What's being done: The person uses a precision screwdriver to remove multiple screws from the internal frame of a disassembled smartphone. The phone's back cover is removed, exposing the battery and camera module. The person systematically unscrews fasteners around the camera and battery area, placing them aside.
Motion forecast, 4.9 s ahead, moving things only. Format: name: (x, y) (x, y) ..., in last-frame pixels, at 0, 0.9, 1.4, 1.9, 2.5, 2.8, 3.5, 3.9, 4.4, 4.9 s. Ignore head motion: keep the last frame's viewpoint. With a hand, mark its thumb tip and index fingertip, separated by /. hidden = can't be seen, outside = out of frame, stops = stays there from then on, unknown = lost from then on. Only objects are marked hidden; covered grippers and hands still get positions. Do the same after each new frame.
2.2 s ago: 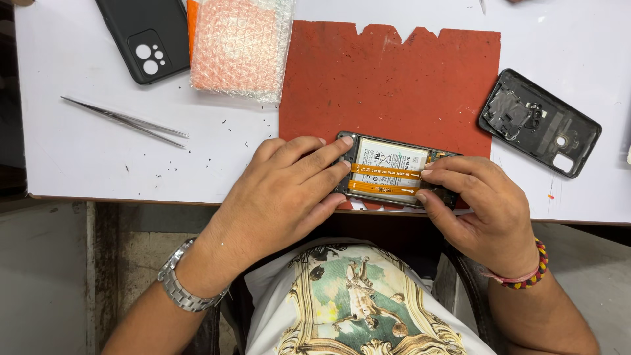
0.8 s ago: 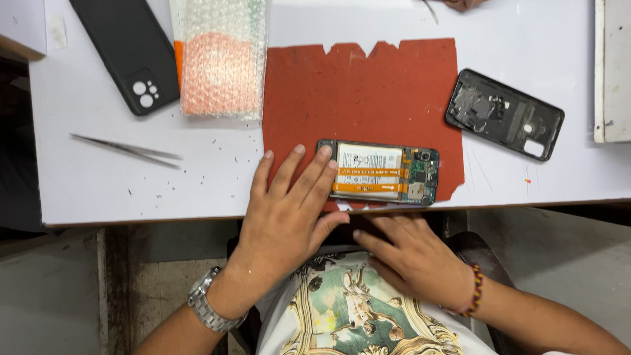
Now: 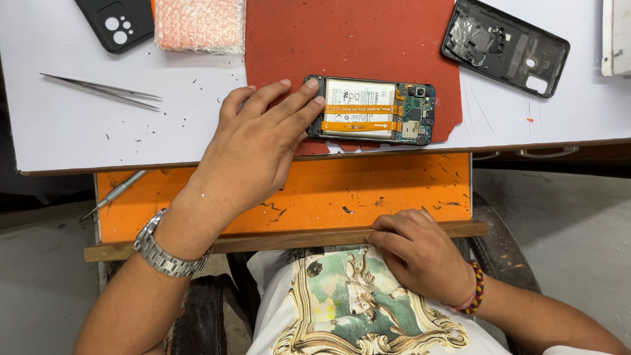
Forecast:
orange drawer with wooden front: (286, 202) (288, 199) (281, 203) (271, 195) stops
silver precision screwdriver: (118, 191) (118, 191) (159, 212) (396, 156) (344, 133) (340, 117) (406, 110) (422, 64) (347, 14) (342, 13)
left hand: (297, 136)/(317, 99) (180, 186)/(172, 179) (163, 223)/(148, 214) (394, 183)/(388, 137) (343, 169)/(334, 160) (334, 163)/(342, 132) (350, 169)/(346, 134) (351, 154)/(332, 115) (349, 143)/(325, 107) (346, 142)/(325, 106)
right hand: (381, 248)/(372, 238) (381, 243)/(369, 230) (381, 245)/(370, 231) (412, 177)/(406, 147) (367, 177)/(378, 159) (354, 172)/(360, 142) (401, 147)/(386, 125) (426, 87)/(421, 60) (352, 39)/outside (345, 39)/outside

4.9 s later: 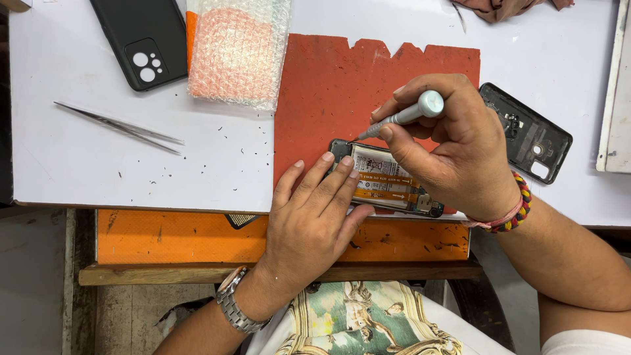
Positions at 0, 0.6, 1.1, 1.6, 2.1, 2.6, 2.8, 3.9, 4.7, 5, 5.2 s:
silver precision screwdriver: (396, 119) (386, 121) (362, 141) (361, 138) (361, 135) (359, 141) (359, 143) (592, 153) (454, 226) (442, 225) (438, 227)
left hand: (370, 214)/(354, 176) (369, 212)/(355, 174) (367, 211)/(354, 173) (366, 211)/(352, 174) (367, 211)/(353, 175) (366, 212)/(352, 177) (366, 213)/(353, 175) (358, 215)/(350, 180) (364, 230)/(360, 212) (360, 228)/(360, 221) (359, 226)/(359, 221)
right hand: (390, 131)/(402, 96) (378, 141)/(385, 106) (365, 149)/(373, 125) (359, 141)/(373, 121) (350, 151)/(349, 117) (358, 146)/(361, 128) (354, 151)/(358, 125) (572, 147)/outside (441, 226)/(490, 197) (430, 226)/(475, 196) (426, 226)/(469, 201)

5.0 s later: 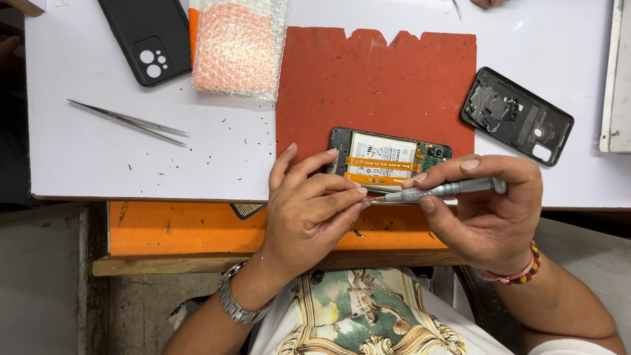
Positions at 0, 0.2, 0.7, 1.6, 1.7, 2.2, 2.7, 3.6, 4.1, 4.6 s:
opened smartphone with exposed battery: (388, 162) (389, 162) (388, 163) (379, 162) (371, 160) (349, 186) (354, 145) (351, 143) (352, 138) (385, 164)
silver precision screwdriver: (439, 190) (436, 192) (421, 191) (361, 184) hidden hidden hidden hidden (352, 180) (413, 175)
left hand: (362, 207)/(362, 200) (361, 206)/(361, 200) (364, 206)/(355, 181) (354, 203)/(338, 166) (350, 200)/(339, 165) (350, 197)/(338, 172) (345, 196)/(337, 168) stops
right hand: (430, 200)/(471, 166) (425, 201)/(466, 171) (417, 200)/(451, 168) (375, 204)/(380, 187) (366, 201)/(387, 181) (362, 211)/(347, 181) (364, 201)/(376, 188) (356, 198)/(365, 181) (355, 200)/(335, 155) (403, 205)/(402, 133)

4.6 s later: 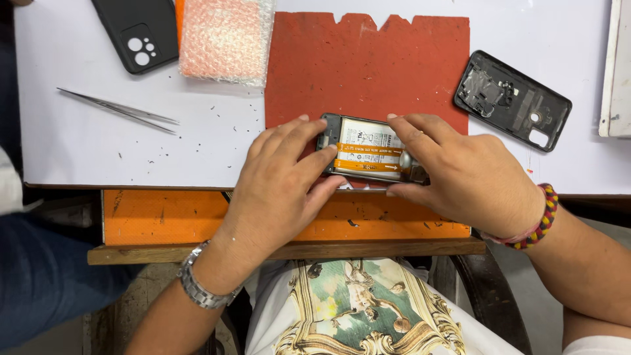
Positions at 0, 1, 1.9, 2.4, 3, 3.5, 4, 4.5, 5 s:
opened smartphone with exposed battery: (377, 149) (373, 128) (372, 128) (372, 127) (378, 124) (377, 121) (374, 128) stops
silver precision screwdriver: (406, 161) (411, 114) (525, 99) (540, 100) (443, 232) (459, 159) (451, 152) (448, 159) (461, 169)
black plastic motherboard cover plate: (483, 91) (483, 91) (490, 85) (491, 91) (411, 199) (423, 136) (423, 125) stops
left hand: (339, 183)/(330, 150) (327, 150)/(335, 132) (347, 190)/(337, 146) (350, 189)/(336, 145) (386, 203)/(403, 184) (389, 168)/(398, 133) (400, 176)/(403, 140) (404, 183)/(407, 140) (406, 179)/(406, 140)
right hand: (397, 193)/(395, 118) (400, 163)/(392, 107) (492, 112)/(511, 76) (497, 98)/(510, 81) (418, 240)/(410, 209) (425, 173)/(428, 136) (423, 163)/(425, 127) (425, 167)/(422, 135) (431, 168)/(436, 145)

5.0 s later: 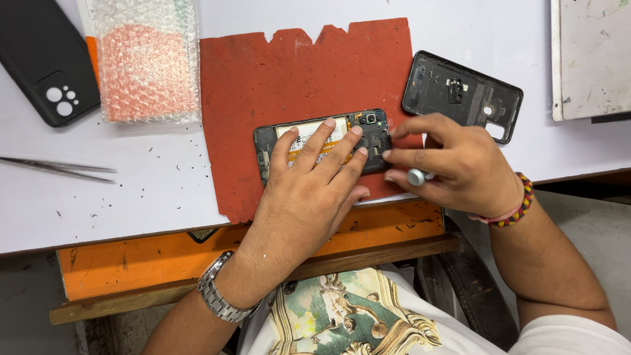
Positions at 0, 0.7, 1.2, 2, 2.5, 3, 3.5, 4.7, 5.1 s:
opened smartphone with exposed battery: (323, 149) (322, 149) (322, 149) (352, 145) (368, 160) (380, 288) (354, 263) (363, 252) (320, 195)
silver precision screwdriver: (418, 177) (410, 193) (416, 189) (430, 188) (459, 199) (463, 306) (442, 311) (460, 267) (518, 165)
black plastic motherboard cover plate: (372, 142) (372, 138) (373, 137) (375, 144) (391, 164) hidden hidden (378, 261) (363, 177)
left hand: (365, 195)/(360, 155) (374, 192)/(371, 155) (382, 219)/(376, 154) (350, 176)/(335, 131) (356, 182)/(347, 154) (367, 292)/(371, 271) (367, 298)/(376, 276) (366, 269)/(365, 236) (351, 185)/(349, 162)
right hand: (390, 179)/(390, 156) (389, 174)/(388, 154) (394, 172)/(393, 149) (400, 181)/(403, 150) (415, 194)/(420, 157) (404, 299)/(402, 275) (390, 295)/(387, 274) (416, 273)/(408, 238) (575, 144)/(512, 160)

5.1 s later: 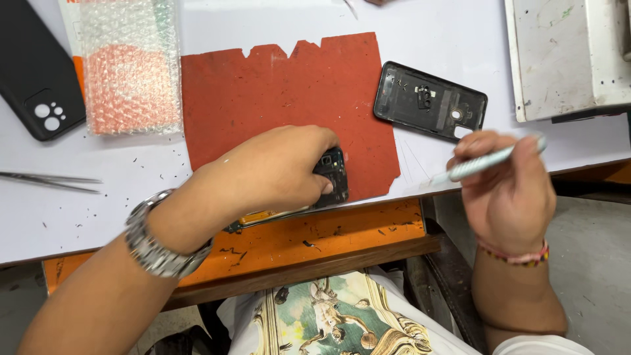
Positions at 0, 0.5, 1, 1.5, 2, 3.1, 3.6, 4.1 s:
opened smartphone with exposed battery: (296, 197) (278, 176) (279, 181) (276, 180) (275, 182) (281, 179) stops
silver precision screwdriver: (483, 163) (475, 86) (469, 110) (410, 198) (413, 213) (384, 175) (365, 175) (349, 169)
black plastic motherboard cover plate: (333, 177) (332, 170) (331, 172) (321, 170) (319, 171) (325, 168) stops
left hand: (327, 187)/(325, 166) (324, 180)/(322, 125) (324, 180)/(330, 137) (337, 221)/(334, 207) (329, 223)/(328, 215) (335, 226)/(323, 190) (334, 224)/(323, 190) (330, 219)/(320, 186)
right hand: (532, 141)/(477, 158) (469, 82)/(474, 80) (467, 108)/(468, 105) (413, 205)/(415, 191) (406, 223)/(411, 208) (371, 184)/(378, 163) (348, 187)/(352, 166) (332, 179)/(351, 164)

